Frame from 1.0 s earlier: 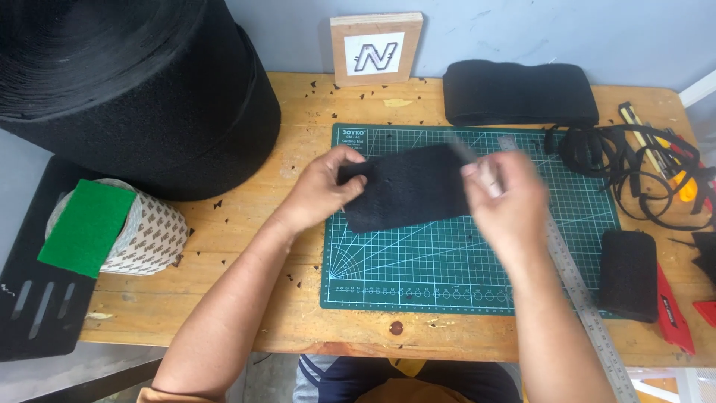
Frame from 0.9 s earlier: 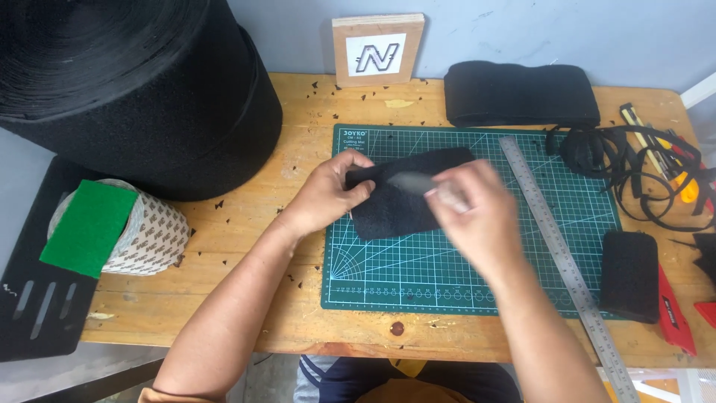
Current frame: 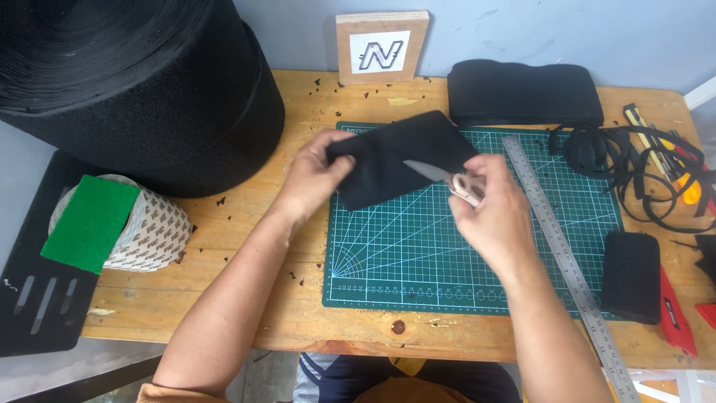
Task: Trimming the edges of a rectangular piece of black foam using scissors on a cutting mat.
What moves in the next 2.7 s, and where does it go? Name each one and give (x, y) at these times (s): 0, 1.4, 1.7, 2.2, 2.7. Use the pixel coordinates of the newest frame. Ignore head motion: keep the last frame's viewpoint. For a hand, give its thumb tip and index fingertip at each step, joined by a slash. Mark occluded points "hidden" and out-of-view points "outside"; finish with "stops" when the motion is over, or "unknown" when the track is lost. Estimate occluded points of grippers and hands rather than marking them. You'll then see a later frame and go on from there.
rectangular black foam piece: (401, 157) (413, 201) (402, 171) (413, 162) (415, 159)
scissors with pale handles: (451, 181) (493, 193) (493, 193) (493, 193) hidden
left hand: (352, 159)/(356, 136) (376, 190)/(403, 175) (342, 138)/(342, 120) (340, 128)/(342, 116) (352, 150)/(344, 134)
right hand: (457, 200)/(467, 174) (422, 216)/(423, 172) (456, 192)/(480, 170) (497, 162)/(512, 165) (472, 179)/(504, 142)

